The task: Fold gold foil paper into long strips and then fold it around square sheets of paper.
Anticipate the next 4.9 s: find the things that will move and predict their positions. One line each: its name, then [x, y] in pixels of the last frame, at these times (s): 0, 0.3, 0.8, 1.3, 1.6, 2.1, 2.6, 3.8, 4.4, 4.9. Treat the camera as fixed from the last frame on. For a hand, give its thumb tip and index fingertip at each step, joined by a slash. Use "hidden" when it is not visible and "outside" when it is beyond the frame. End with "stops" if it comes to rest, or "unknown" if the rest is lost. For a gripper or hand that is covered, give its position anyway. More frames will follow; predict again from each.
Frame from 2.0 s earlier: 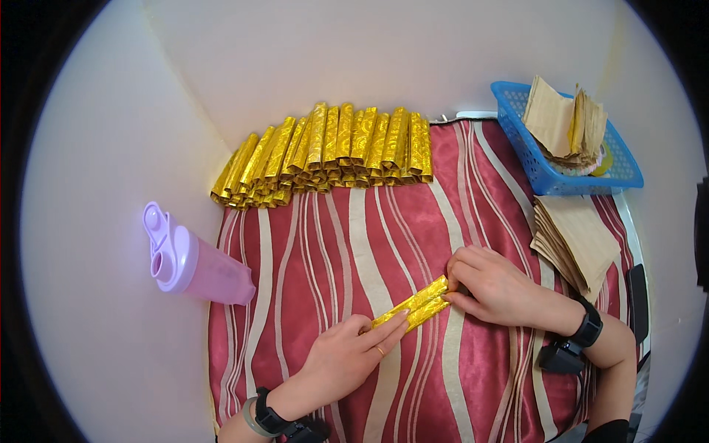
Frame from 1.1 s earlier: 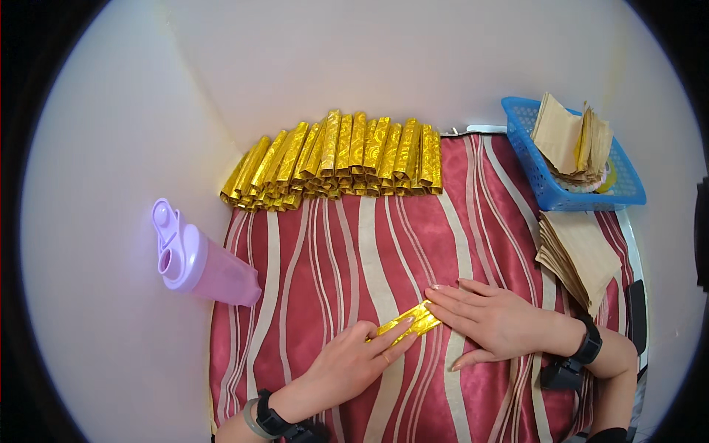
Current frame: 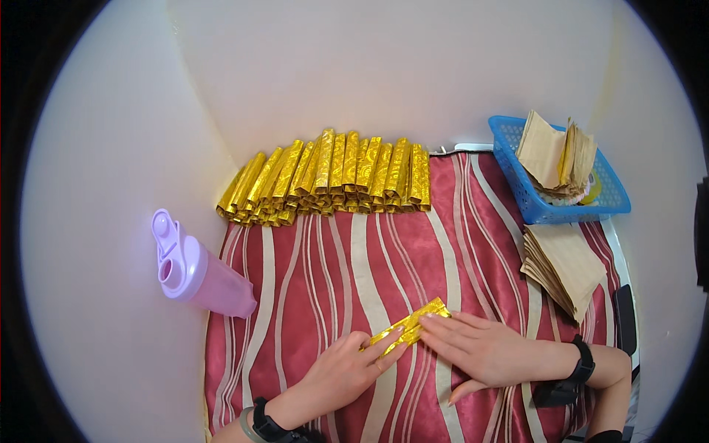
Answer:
left hand: [371, 368]/[402, 345] [366, 368]/[400, 348] [340, 380]/[379, 358] [347, 377]/[372, 356] [355, 377]/[373, 358] [374, 365]/[391, 345] [368, 367]/[386, 346] [373, 372]/[391, 347] [371, 372]/[382, 357] [372, 359]/[373, 350]
right hand: [447, 401]/[426, 328] [438, 397]/[417, 326] [424, 403]/[405, 333] unknown

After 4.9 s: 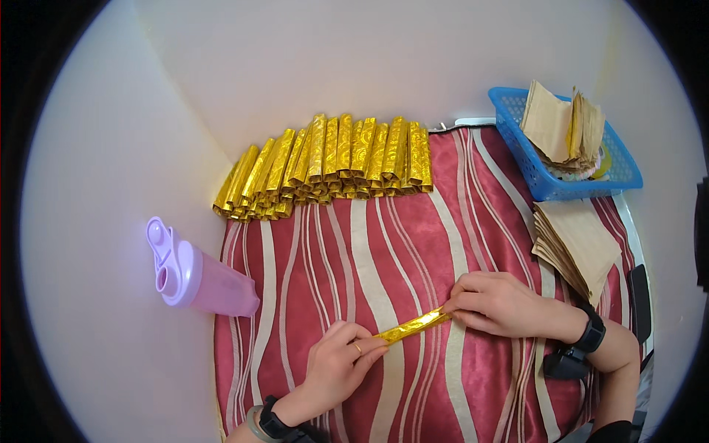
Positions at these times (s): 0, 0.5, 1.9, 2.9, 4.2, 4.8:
folded gold foil paper strip: [409, 328] [414, 326] [407, 311] [401, 315] [404, 315] [405, 307]
left hand: [381, 351]/[381, 342] [375, 340]/[371, 329] [366, 332]/[410, 320] [347, 343]/[387, 336] [385, 316]/[383, 269] [383, 315]/[383, 268]
right hand: [458, 318]/[452, 310] [454, 314]/[452, 302] [448, 355]/[424, 299] [426, 384]/[397, 314] [433, 368]/[424, 285] [418, 395]/[407, 312]

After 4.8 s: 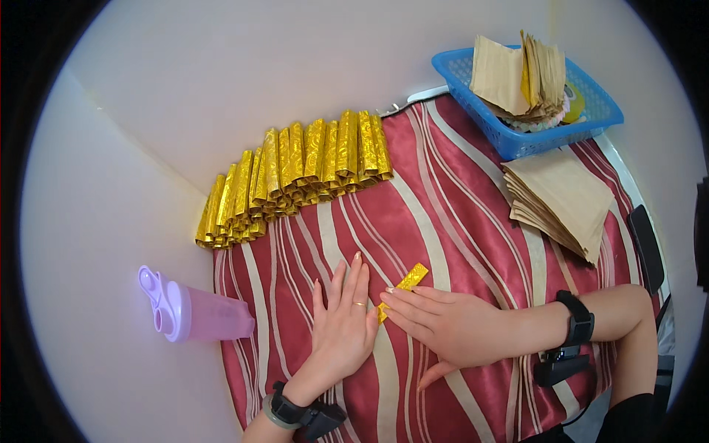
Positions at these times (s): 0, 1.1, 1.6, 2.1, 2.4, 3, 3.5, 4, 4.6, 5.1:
folded gold foil paper strip: [390, 300] [397, 290] [395, 292] [389, 311] [394, 315] [397, 321] [405, 286] [407, 291] [400, 333] [408, 288]
left hand: [372, 311]/[361, 265] [376, 316]/[397, 292] [375, 305]/[382, 288] [391, 318]/[387, 307] [394, 321]/[394, 312] [396, 322]/[403, 317] [371, 306]/[383, 304] [376, 312]/[386, 314] [404, 319]/[417, 328] [383, 314]/[392, 313]
right hand: [419, 386]/[391, 306] [429, 287]/[406, 269] [427, 293]/[416, 282] [415, 313]/[402, 292] [414, 315]/[407, 303] [415, 312]/[406, 305] [434, 247]/[424, 262] [436, 245]/[418, 255] [414, 303]/[398, 303] [434, 235]/[417, 253]

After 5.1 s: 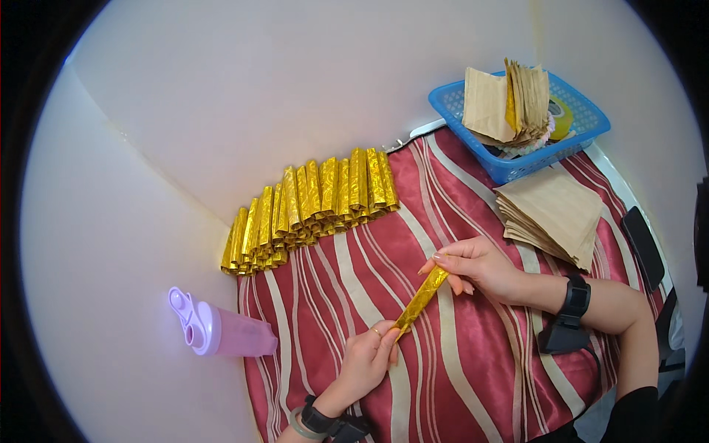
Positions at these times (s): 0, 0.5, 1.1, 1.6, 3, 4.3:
folded gold foil paper strip: [417, 305] [409, 327] [429, 355] [443, 360] [444, 370] [422, 386]
left hand: [395, 330]/[403, 329] [402, 339]/[415, 332] [414, 341]/[407, 308] [408, 339]/[407, 324] [410, 342]/[416, 338] [422, 346]/[419, 343]
right hand: [436, 257]/[422, 273] [428, 275]/[415, 284] [427, 321]/[420, 305] [429, 329]/[420, 315] [431, 333]/[423, 326] [430, 348]/[429, 347]

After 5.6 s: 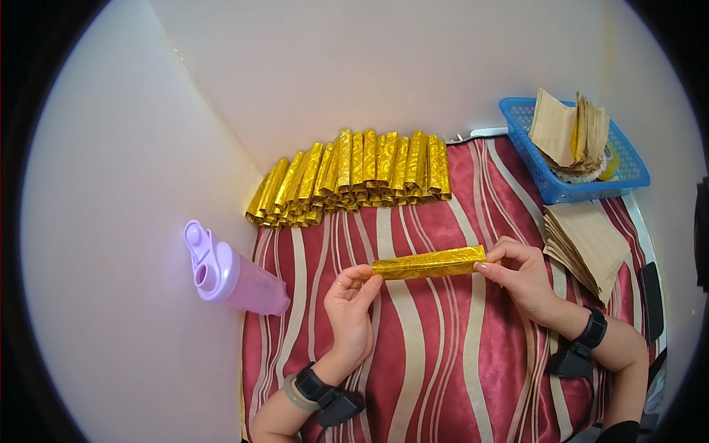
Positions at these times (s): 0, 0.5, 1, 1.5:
folded gold foil paper strip: [429, 264] [426, 264] [426, 267] [439, 324]
left hand: [377, 279]/[370, 267] [378, 278]/[375, 267] [376, 278]/[374, 272] [396, 299]/[397, 297]

